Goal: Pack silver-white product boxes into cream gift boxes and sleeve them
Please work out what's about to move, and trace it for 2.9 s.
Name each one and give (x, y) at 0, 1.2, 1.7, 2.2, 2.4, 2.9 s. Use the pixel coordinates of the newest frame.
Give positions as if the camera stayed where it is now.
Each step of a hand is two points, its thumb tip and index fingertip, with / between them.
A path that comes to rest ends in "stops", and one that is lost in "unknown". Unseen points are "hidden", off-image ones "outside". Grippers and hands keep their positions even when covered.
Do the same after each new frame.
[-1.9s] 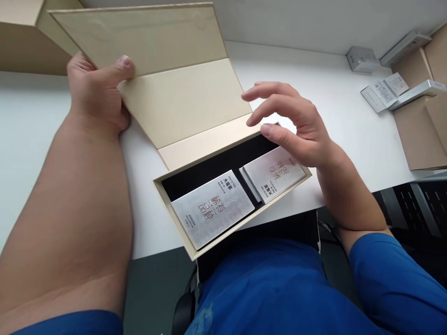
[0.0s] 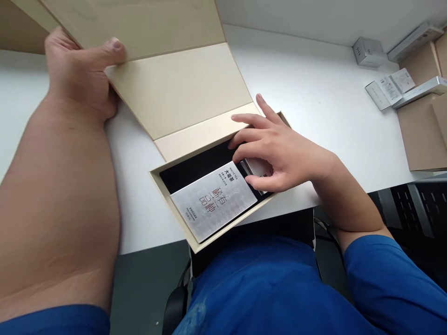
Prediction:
silver-white product box: (214, 200) (204, 204) (202, 207) (204, 204) stops
silver-white product box: (264, 171) (262, 186) stops
left hand: (139, 65)/(116, 29) (130, 62)/(125, 44) unknown
right hand: (249, 175)/(234, 172) (224, 208)/(240, 179) (229, 194)/(225, 191) (241, 162)/(227, 181) (249, 154)/(235, 167) (245, 183)/(223, 174)

